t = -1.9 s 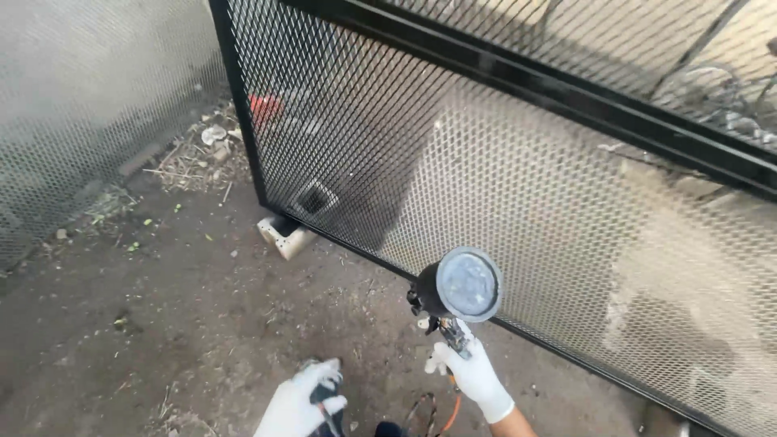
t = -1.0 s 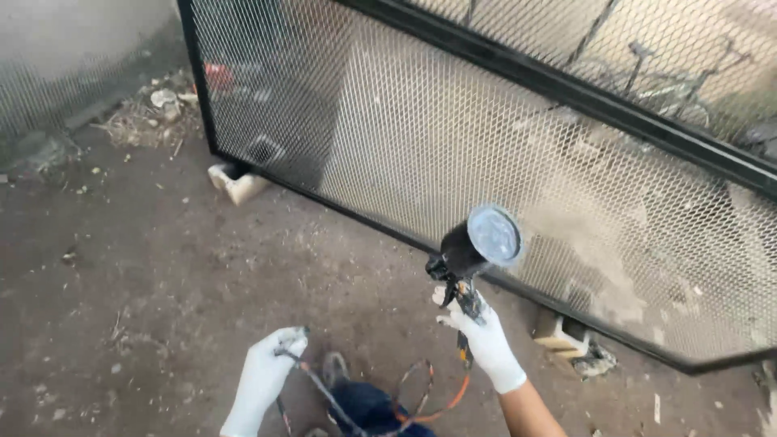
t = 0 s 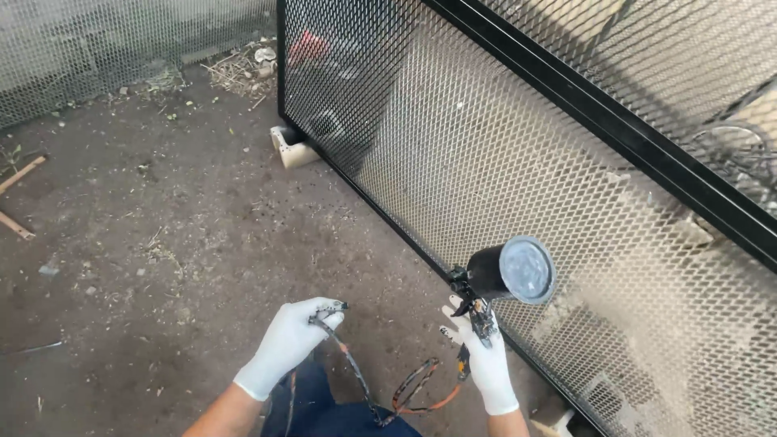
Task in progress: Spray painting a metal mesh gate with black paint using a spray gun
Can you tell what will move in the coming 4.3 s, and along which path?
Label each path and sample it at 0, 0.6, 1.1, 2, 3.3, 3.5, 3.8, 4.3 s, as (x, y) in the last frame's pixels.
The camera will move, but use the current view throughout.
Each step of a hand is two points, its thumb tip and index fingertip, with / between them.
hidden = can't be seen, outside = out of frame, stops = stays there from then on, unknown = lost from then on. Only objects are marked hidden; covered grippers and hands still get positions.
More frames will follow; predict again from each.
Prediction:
black paint spray gun: (490, 282) (484, 114) (484, 24) (388, 154) (401, 143) (412, 118) (431, 90) (439, 99)
paint-stained orange air hose: (401, 403) (373, 234) (382, 140) (341, 196) (360, 223) (381, 220) (398, 206) (397, 199)
left hand: (339, 318)/(342, 310) (330, 185)/(332, 181) (331, 139)/(336, 139) (329, 201)/(330, 198) (329, 233)/(330, 227) (334, 244)/(334, 233) (341, 237)/(343, 232) (334, 217)/(348, 229)
right hand: (458, 322)/(450, 306) (444, 149)/(445, 143) (440, 58)/(439, 50) (374, 173)/(374, 171) (391, 168)/(387, 170) (400, 144)/(399, 145) (418, 115)/(419, 115) (428, 113)/(426, 113)

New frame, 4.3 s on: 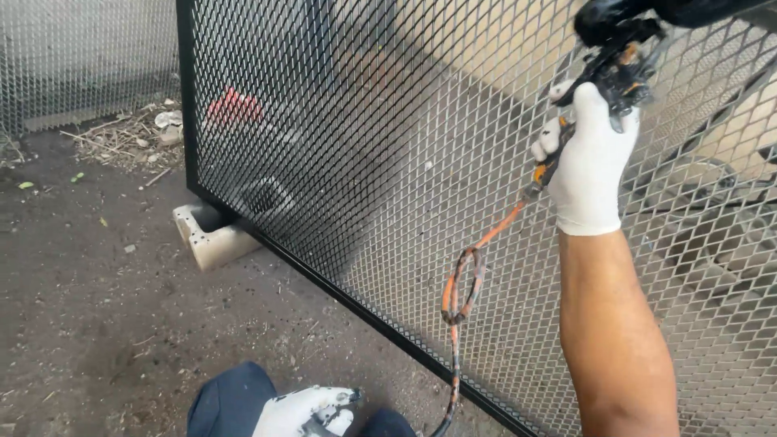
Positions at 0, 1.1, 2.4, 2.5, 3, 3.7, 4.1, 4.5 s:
black paint spray gun: (631, 36) (501, 136) (474, 218) (461, 234) (606, 118) (620, 141) (507, 231) (535, 218)
paint-stained orange air hose: (454, 311) (452, 369) (467, 422) outside (491, 369) (478, 384) outside outside
left hand: (318, 385)/(351, 402) (365, 417)/(365, 408) outside/(385, 424) outside/(386, 424) (367, 419)/(371, 400) (318, 385)/(332, 377) (316, 392)/(331, 391) (325, 394)/(338, 388)
right hand: (579, 90)/(570, 91) (475, 205)/(469, 211) (462, 277)/(458, 283) (454, 294)/(455, 297) (563, 184)/(560, 178) (578, 199)/(570, 205) (486, 290)/(477, 296) (510, 283)/(507, 287)

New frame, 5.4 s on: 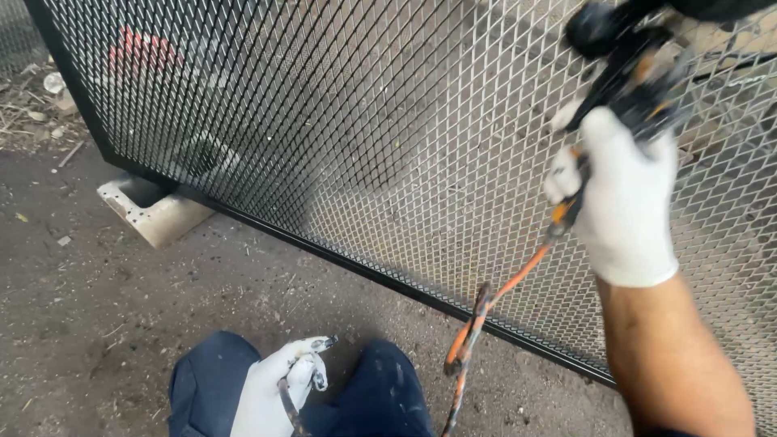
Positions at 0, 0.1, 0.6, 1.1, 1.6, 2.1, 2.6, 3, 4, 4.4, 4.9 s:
black paint spray gun: (643, 42) (611, 73) (457, 219) (613, 33) outside (451, 166) outside outside (469, 9) outside (444, 45)
paint-stained orange air hose: (471, 334) (468, 342) (425, 414) (467, 323) (455, 302) (435, 385) (463, 254) (434, 281) (423, 291) (430, 247) (404, 301)
left hand: (311, 356)/(327, 352) (311, 357)/(326, 349) (310, 360)/(323, 354) (306, 355)/(325, 353) (303, 351)/(322, 342) (291, 344)/(310, 333) (306, 330)/(312, 342) (291, 340)/(313, 331) (294, 346)/(306, 333) (289, 342)/(308, 337) (285, 350)/(305, 336)
right hand: (589, 112)/(589, 90) (552, 151)/(550, 140) (443, 279)/(442, 275) (548, 118)/(540, 125) (561, 60)/(558, 40) (442, 227)/(443, 235) outside (516, 11)/(513, 4) (440, 91)/(436, 93) outside (414, 128)/(405, 135)

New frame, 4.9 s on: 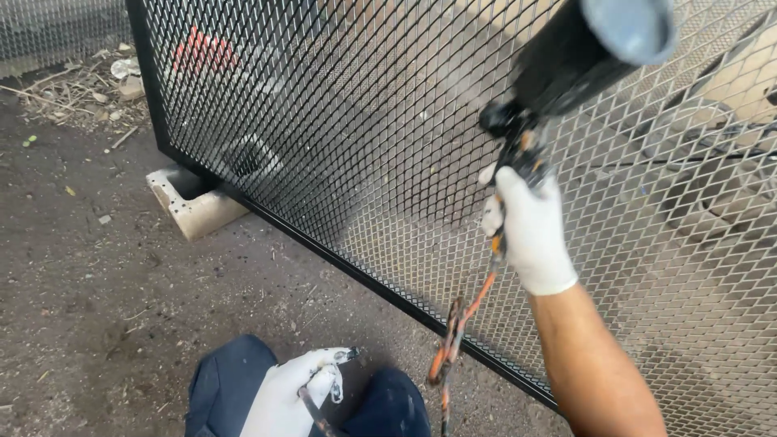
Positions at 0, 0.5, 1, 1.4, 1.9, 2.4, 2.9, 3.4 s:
black paint spray gun: (544, 100) (447, 165) outside (688, 157) outside (659, 361) outside (768, 319)
paint-stained orange air hose: (452, 340) (428, 378) (464, 252) (500, 378) outside outside outside outside
left hand: (327, 371)/(347, 360) (330, 371)/(345, 360) (318, 359)/(333, 335) (323, 423)/(337, 383) (301, 294)/(309, 291) (363, 343)/(368, 338) (354, 347)/(356, 348) (352, 348)/(353, 348)
right hand: (496, 173)/(486, 178) (431, 226)/(435, 220) outside (684, 131)/(693, 148) outside/(730, 314) (622, 432)/(598, 402) (722, 384)/(698, 372) (693, 358)/(684, 343)

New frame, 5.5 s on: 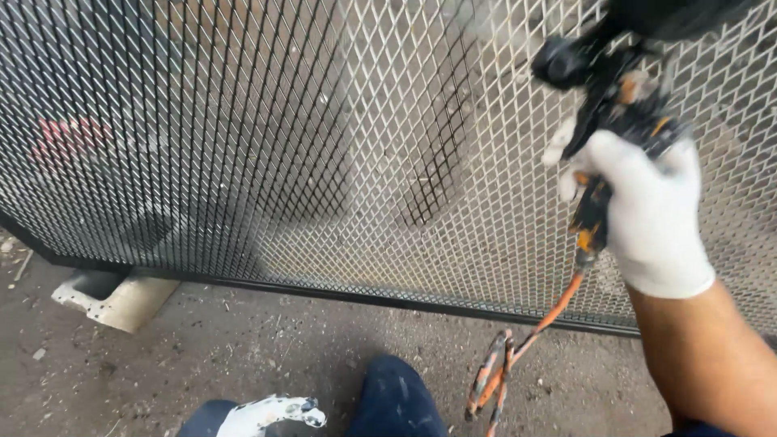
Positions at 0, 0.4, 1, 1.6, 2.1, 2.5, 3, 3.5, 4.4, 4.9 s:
black paint spray gun: (631, 61) (535, 205) (495, 244) (568, 190) (479, 248) (476, 302) (428, 325) (415, 318) (400, 326) (385, 322)
paint-stained orange air hose: (498, 376) (480, 428) outside (442, 417) outside outside outside outside outside outside
right hand: (588, 138)/(574, 143) (515, 270)/(515, 254) (490, 303)/(485, 283) (533, 248)/(533, 223) (468, 308)/(463, 288) (452, 360)/(443, 344) (417, 374)/(411, 352) (398, 369)/(389, 337) (390, 375)/(383, 345) (377, 375)/(369, 333)

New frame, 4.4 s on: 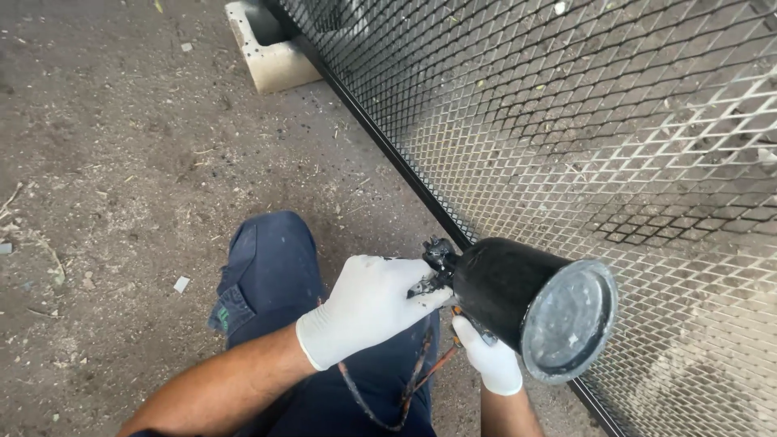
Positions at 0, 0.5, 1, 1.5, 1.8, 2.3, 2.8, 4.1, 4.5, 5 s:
black paint spray gun: (498, 294) (496, 283) (496, 286) (468, 288) (512, 313) outside (610, 379) (580, 335) (521, 308) (657, 372)
paint-stained orange air hose: (410, 388) (398, 394) (398, 395) (428, 406) (435, 418) outside outside (474, 395) (460, 400) (475, 401)
left hand: (448, 292)/(413, 290) (451, 285)/(414, 287) (454, 294)/(412, 290) (455, 301)/(423, 299) (446, 322)/(438, 293) (411, 320)/(424, 318) (413, 325)/(427, 318) (421, 338)/(429, 328) (429, 345)/(435, 334) (419, 338)/(430, 331)
right hand: (454, 321)/(467, 293) (452, 315)/(472, 277) (454, 318)/(469, 285) (453, 329)/(444, 318) (482, 352)/(468, 349) outside (563, 399)/(575, 386) (535, 355)/(549, 345) (494, 346)/(506, 328) (580, 366)/(614, 353)

